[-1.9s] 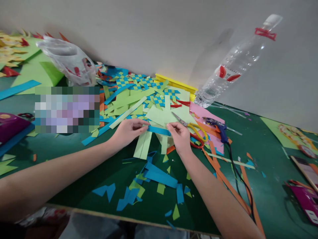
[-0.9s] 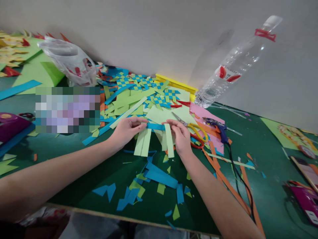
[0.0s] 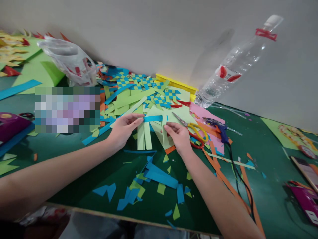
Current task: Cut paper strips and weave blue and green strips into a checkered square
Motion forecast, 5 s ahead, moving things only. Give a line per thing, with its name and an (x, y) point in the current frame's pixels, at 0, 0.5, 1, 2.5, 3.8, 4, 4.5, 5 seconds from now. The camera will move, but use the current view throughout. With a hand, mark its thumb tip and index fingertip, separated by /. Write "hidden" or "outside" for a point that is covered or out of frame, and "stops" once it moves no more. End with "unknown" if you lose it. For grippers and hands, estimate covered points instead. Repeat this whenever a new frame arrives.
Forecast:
bunch of light green paper strips: (152, 131) (152, 132) (152, 133) (155, 131) (160, 138) (160, 138) (159, 140) (159, 142)
folded blue paper strip: (156, 118) (156, 119) (156, 121) (161, 117) (163, 122) (163, 122) (164, 124) (164, 126)
left hand: (144, 119)/(144, 117) (145, 120)/(144, 117) (145, 120)/(145, 118) (148, 121)/(147, 118) (152, 128)/(149, 126) (152, 128)/(150, 127) (153, 129)/(151, 128) (153, 131)/(151, 128)
right hand: (165, 126)/(164, 124) (164, 128)/(165, 123) (163, 128)/(164, 133) (166, 123)/(167, 122) (158, 130)/(164, 133) (158, 130)/(160, 127) (157, 131)/(161, 132) (158, 129)/(159, 125)

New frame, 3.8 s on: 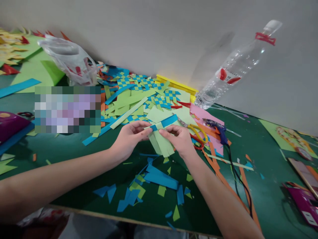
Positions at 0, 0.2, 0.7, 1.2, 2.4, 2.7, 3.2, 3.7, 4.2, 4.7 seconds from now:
bunch of light green paper strips: (161, 139) (161, 139) (159, 141) (159, 143) (163, 146) (164, 149) (160, 148) stops
folded blue paper strip: (163, 123) (164, 124) (164, 125) (165, 128) (169, 128) (169, 128) (166, 130) stops
left hand: (153, 129)/(150, 126) (153, 129)/(150, 128) (154, 131)/(151, 129) (154, 132)/(152, 129) (157, 134)/(157, 129) (157, 134)/(156, 130) (158, 134)/(157, 132) (157, 136)/(156, 133) stops
right hand: (159, 131)/(164, 135) (159, 131)/(161, 128) (158, 133)/(162, 133) (160, 130)/(159, 127) (163, 129)/(161, 127) (162, 128)/(161, 127) (160, 131)/(159, 133) (158, 133)/(158, 136) stops

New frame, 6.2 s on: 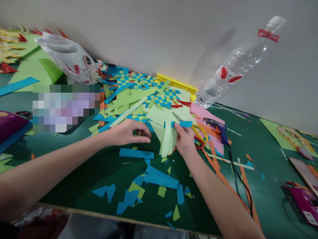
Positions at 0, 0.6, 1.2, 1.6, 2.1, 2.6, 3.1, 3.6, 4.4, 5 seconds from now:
folded blue paper strip: (137, 153) (147, 142) (155, 137) (151, 133) (146, 131) (147, 123) (150, 127) (139, 130) (134, 138) (166, 137)
left hand: (150, 141)/(149, 138) (148, 143)/(154, 144) (146, 137)/(149, 140) (146, 132)/(150, 136) (148, 134)/(137, 135) (145, 128)/(140, 128) (140, 126)/(142, 121) (145, 128)/(144, 126) (152, 134)/(149, 132) (152, 130)/(154, 123)

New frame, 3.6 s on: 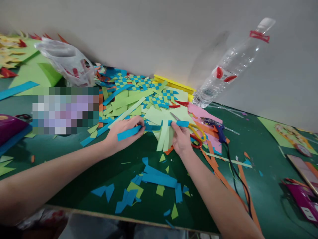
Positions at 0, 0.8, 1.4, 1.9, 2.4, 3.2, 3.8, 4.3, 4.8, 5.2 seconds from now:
bunch of light green paper strips: (166, 135) (162, 136) (161, 135) (159, 139) (158, 138) (155, 135) stops
folded blue paper strip: (175, 123) (175, 124) (175, 124) (171, 127) (169, 128) (161, 125) (160, 123) stops
folded blue paper strip: (137, 130) (132, 138) (163, 137) (164, 135) (163, 135) (158, 130) (156, 128) stops
left hand: (143, 128)/(141, 126) (149, 134)/(146, 132) (149, 130)/(152, 123) (154, 137)/(149, 135) (154, 136)/(152, 136) (152, 131)/(152, 131) (151, 129)/(151, 129) (149, 122)/(150, 120) (146, 121)/(145, 121) (148, 123)/(146, 123)
right hand: (173, 123)/(174, 122) (169, 124)/(169, 121) (170, 124)/(170, 122) (164, 127)/(165, 125) (162, 129)/(165, 121) (175, 122)/(169, 115) (164, 126)/(163, 127) stops

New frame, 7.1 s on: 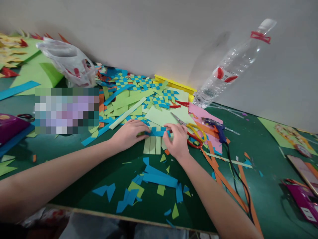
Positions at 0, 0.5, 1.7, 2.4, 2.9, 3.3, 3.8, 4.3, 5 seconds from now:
right hand: (166, 131)/(164, 127) (164, 130)/(164, 128) (158, 138)/(157, 123) (151, 147)/(154, 137) (150, 150)/(153, 136) (151, 143)/(153, 138) (151, 146)/(153, 137) (151, 148)/(155, 140) (152, 150)/(154, 141)

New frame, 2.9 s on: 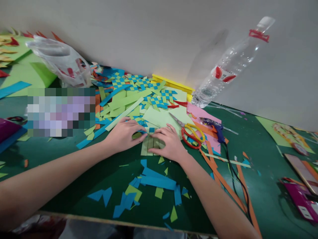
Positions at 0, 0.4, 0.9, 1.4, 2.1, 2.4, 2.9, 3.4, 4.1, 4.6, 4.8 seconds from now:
left hand: (145, 134)/(145, 132) (146, 135)/(146, 133) (146, 135)/(145, 133) (146, 135)/(145, 133) (147, 135)/(145, 133) (146, 135)/(145, 133) (147, 135)/(146, 133) (147, 135)/(145, 133) (147, 141)/(149, 133) (149, 141)/(150, 134) (151, 140)/(149, 134)
right hand: (148, 152)/(150, 137) (149, 145)/(151, 139) (149, 148)/(151, 139) (148, 150)/(152, 142) (149, 151)/(152, 142) (150, 148)/(152, 142) (149, 154)/(152, 142) (149, 152)/(152, 143) (149, 145)/(153, 143) (155, 142)/(152, 142) (155, 145)/(155, 140)

